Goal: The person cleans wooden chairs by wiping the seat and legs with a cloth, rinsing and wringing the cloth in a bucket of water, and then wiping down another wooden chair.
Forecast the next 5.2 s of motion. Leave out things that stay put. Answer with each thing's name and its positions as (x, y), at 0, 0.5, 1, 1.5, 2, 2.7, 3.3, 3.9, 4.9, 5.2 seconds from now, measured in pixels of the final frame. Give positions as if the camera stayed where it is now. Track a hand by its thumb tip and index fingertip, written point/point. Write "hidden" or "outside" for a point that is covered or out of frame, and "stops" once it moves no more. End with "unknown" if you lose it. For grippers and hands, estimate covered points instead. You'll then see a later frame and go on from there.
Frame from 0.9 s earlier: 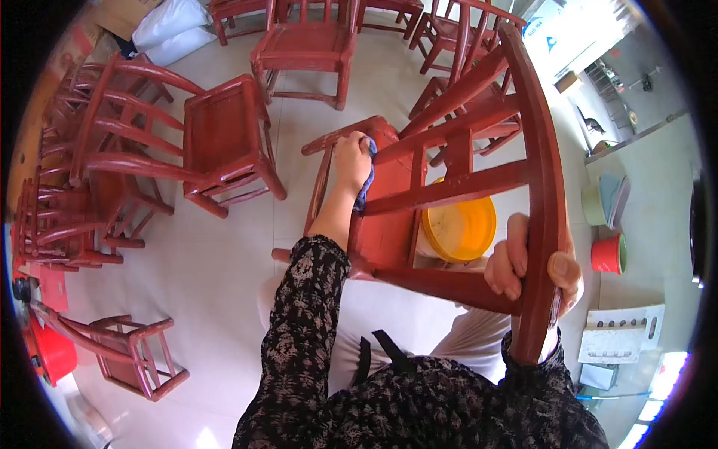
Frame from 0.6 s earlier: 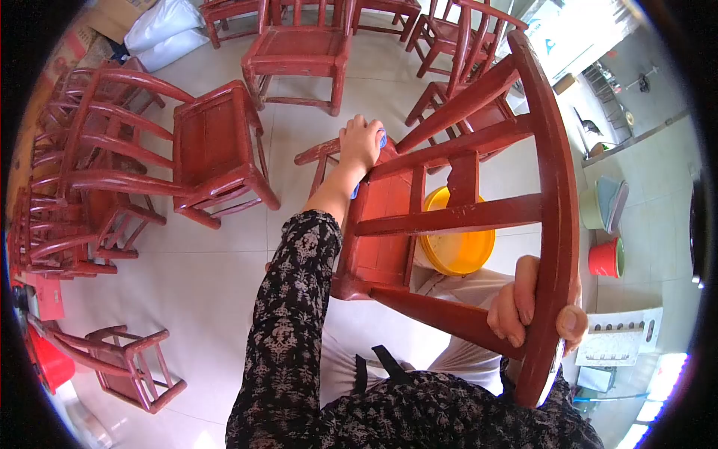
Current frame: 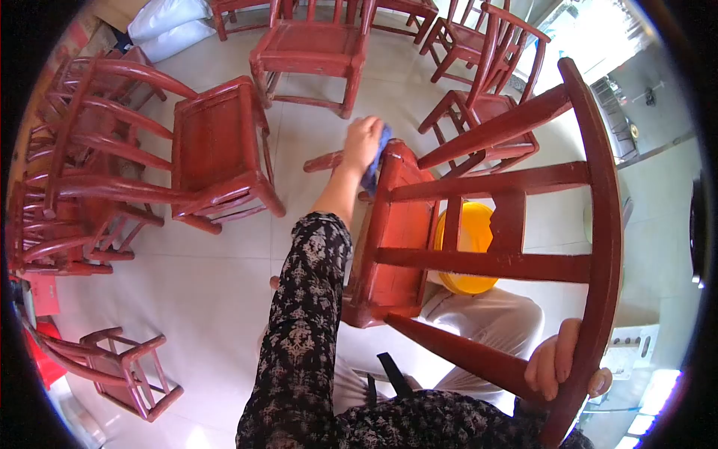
red wooden chair: (447, 230) (447, 221) (450, 217) (447, 213) (445, 221) (444, 222) (466, 265) (489, 280) (496, 313) (512, 318)
blue cloth: (377, 154) (396, 145) (379, 147) (329, 167) (331, 167) (343, 168) (334, 210) (325, 248) (326, 266) (341, 280)
left hand: (383, 127)/(381, 126) (397, 128)/(396, 125) (382, 119)/(381, 122) (314, 140)/(313, 141) (330, 171)/(328, 156) (348, 172)/(329, 161) (341, 224)/(321, 212) (333, 255)/(315, 240) (326, 272)/(319, 249) (346, 282)/(337, 257)
right hand: (599, 386)/(570, 365) (594, 390)/(571, 370) (593, 392)/(572, 372) (604, 345)/(591, 363) (595, 386)/(574, 367) (598, 382)/(578, 360) (600, 375)/(584, 313) (603, 363)/(583, 288) (611, 350)/(593, 288) (615, 329)/(597, 273)

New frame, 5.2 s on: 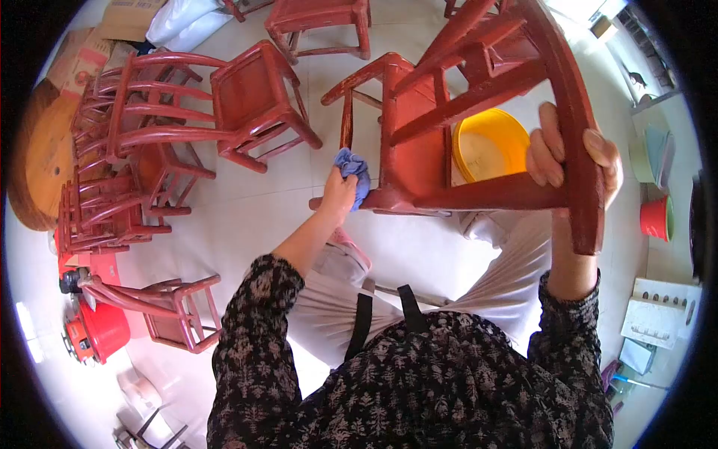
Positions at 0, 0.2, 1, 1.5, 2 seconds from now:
red wooden chair: (442, 118) (460, 127) (502, 138) (499, 151) (432, 138)
blue cloth: (355, 175) (398, 159) (392, 170) (403, 185) (374, 191)
left hand: (357, 175)/(350, 156) (387, 163)/(371, 132) (391, 162)/(372, 159) (405, 193)/(397, 172) (350, 182)/(354, 175)
right hand: (600, 129)/(544, 71) (594, 124)/(538, 59) (589, 126)/(547, 51) (589, 125)/(555, 54) (585, 121)/(534, 57)

